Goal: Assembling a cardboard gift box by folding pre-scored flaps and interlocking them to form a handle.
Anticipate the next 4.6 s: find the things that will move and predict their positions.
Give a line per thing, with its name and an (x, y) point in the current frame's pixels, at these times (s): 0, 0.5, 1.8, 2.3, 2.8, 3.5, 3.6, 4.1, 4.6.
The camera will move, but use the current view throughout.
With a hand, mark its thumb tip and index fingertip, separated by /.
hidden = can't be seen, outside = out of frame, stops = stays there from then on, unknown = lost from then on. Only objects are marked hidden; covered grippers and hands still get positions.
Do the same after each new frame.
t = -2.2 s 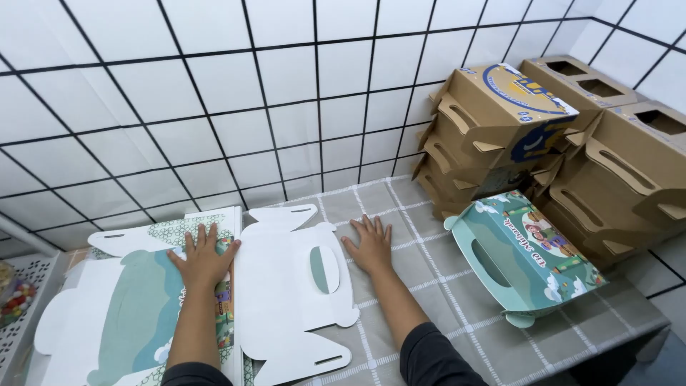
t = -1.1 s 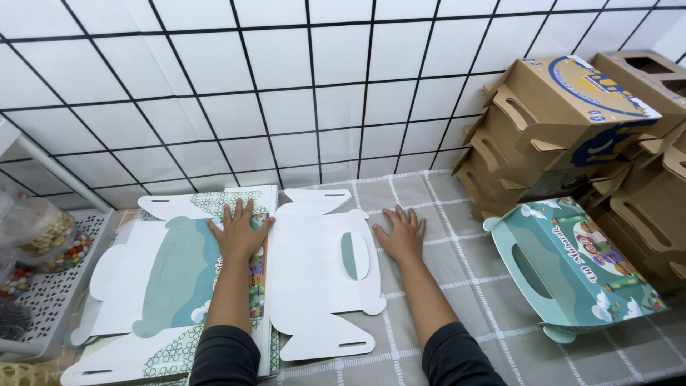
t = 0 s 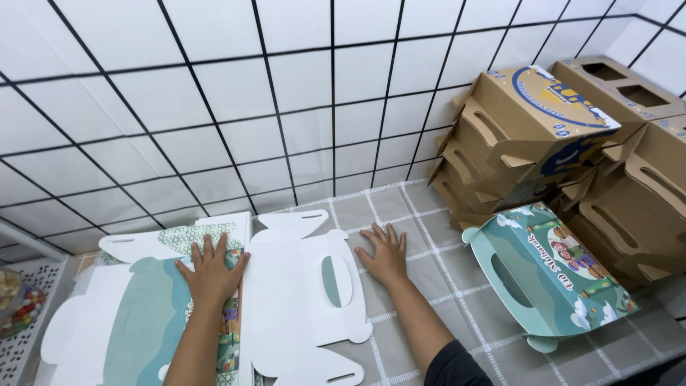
left hand: (246, 253)/(224, 237) (247, 255)/(224, 239) (245, 255)/(222, 240) (245, 256)/(219, 239) (243, 256)/(218, 250) (243, 260)/(217, 249) (243, 260)/(217, 249) (241, 262)/(218, 246) (242, 264)/(220, 254)

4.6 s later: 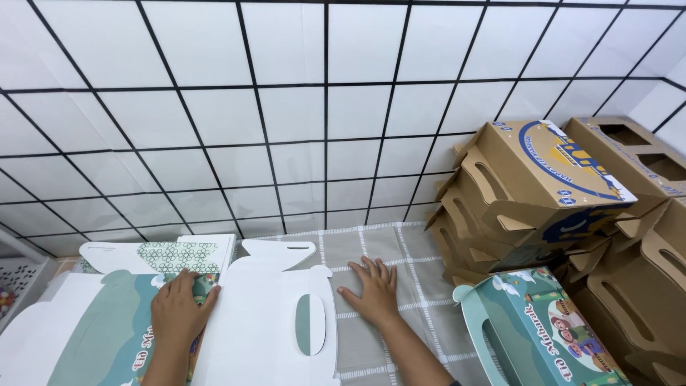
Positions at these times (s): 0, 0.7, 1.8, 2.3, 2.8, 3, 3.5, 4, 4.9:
left hand: (216, 289)/(196, 275) (216, 288)/(196, 283) (216, 300)/(196, 281) (219, 301)/(194, 280) (221, 297)/(202, 276) (221, 295)/(216, 279) (222, 300)/(218, 282) (220, 299)/(216, 281) (218, 308)/(213, 286)
right hand: (339, 289)/(350, 263) (340, 289)/(348, 267) (336, 293)/(346, 270) (341, 286)/(346, 277) (309, 311)/(324, 289) (310, 306)/(322, 290) (319, 315)/(323, 295) stops

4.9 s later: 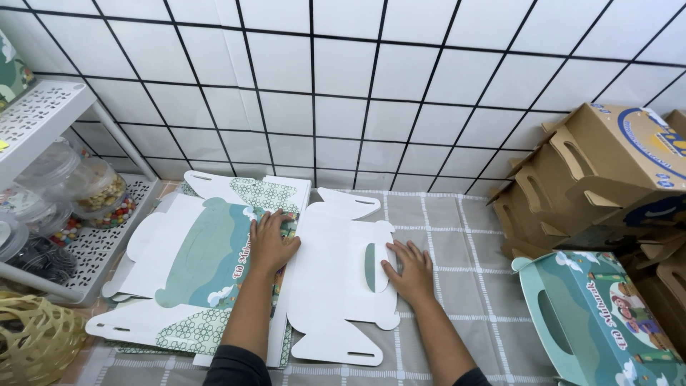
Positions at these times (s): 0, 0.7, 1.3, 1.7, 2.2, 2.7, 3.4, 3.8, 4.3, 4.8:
left hand: (297, 239)/(292, 221) (294, 244)/(290, 218) (291, 281)/(265, 240) (292, 276)/(268, 241) (291, 282)/(266, 241) (295, 275)/(268, 240) (275, 269)/(277, 244) (311, 267)/(314, 258) (248, 243)/(201, 209) (208, 213)/(207, 209)
right hand: (384, 260)/(387, 245) (381, 260)/(386, 244) (381, 262)/(386, 246) (364, 264)/(354, 252) (373, 268)/(377, 251) stops

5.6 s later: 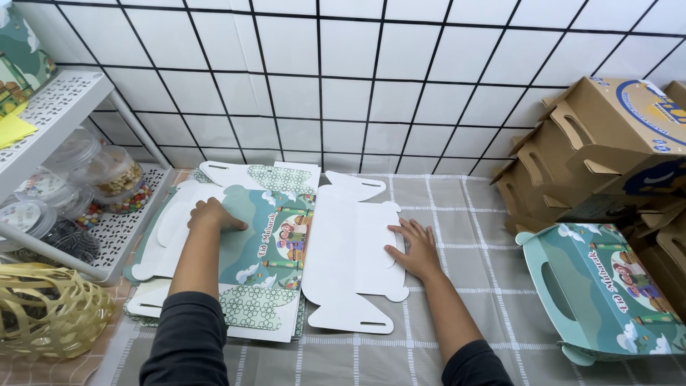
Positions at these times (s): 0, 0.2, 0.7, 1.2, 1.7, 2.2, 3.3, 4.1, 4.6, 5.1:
teal and white gift box blank: (242, 244) (241, 246) (245, 242) (244, 245) (247, 243) (247, 243) (271, 245) (284, 246) stops
left hand: (245, 226)/(213, 207) (244, 226)/(214, 209) (252, 211)/(222, 188) (252, 214)/(223, 186) (253, 213)/(228, 188) (258, 189)/(228, 187) (292, 165)/(299, 165) (319, 217)/(294, 189) (195, 202)/(171, 208) (179, 200)/(166, 195)

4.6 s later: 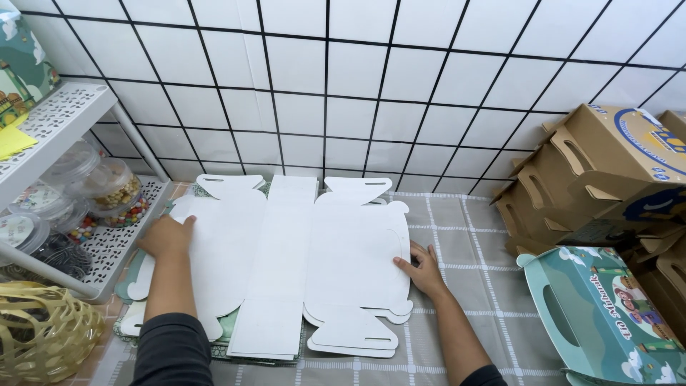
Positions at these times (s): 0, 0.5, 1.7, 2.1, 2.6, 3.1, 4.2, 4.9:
teal and white gift box blank: (279, 263) (278, 262) (389, 269) (410, 278) (400, 275) (416, 273) (454, 266) (398, 264)
teal and white gift box blank: (397, 311) (397, 311) (397, 311) (397, 311) (397, 311) (397, 311) (284, 257) (251, 253)
left hand: (192, 217)/(167, 222) (176, 214)/(163, 209) (299, 212)/(303, 203) (340, 229)/(324, 198) (363, 218)/(365, 218) (374, 226)/(377, 220) (336, 312)/(349, 292) (234, 267)/(207, 237)
right hand: (391, 256)/(395, 248) (390, 255)/(395, 250) (507, 229)/(503, 233) (428, 225)/(430, 229) (379, 233)/(388, 246) (419, 237)/(419, 239) (472, 222)/(464, 222) (397, 210)/(393, 214)

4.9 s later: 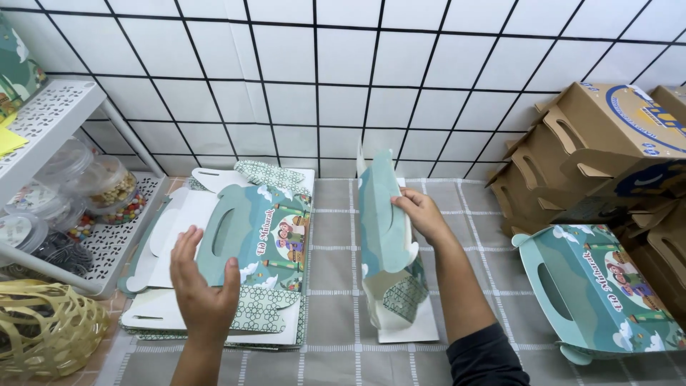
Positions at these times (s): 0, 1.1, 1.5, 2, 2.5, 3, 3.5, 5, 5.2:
teal and white gift box blank: (394, 252) (364, 258) (369, 261) (365, 254) (370, 255) stops
teal and white gift box blank: (244, 247) (225, 235) stops
left hand: (229, 261)/(200, 232) (260, 243)/(259, 236) (276, 219)/(265, 195) (353, 206)/(338, 190) (369, 219)/(356, 206) (372, 219)/(356, 204) (371, 209)/(347, 187) (357, 187)/(348, 181) (356, 188)/(347, 180)
right hand: (392, 198)/(388, 202) (439, 191)/(431, 205) (482, 207)/(491, 197) (370, 214)/(386, 204) (371, 214)/(384, 202) (375, 214)/(385, 202) (376, 208)/(388, 197) (392, 189)/(383, 190) (392, 187)/(395, 186)

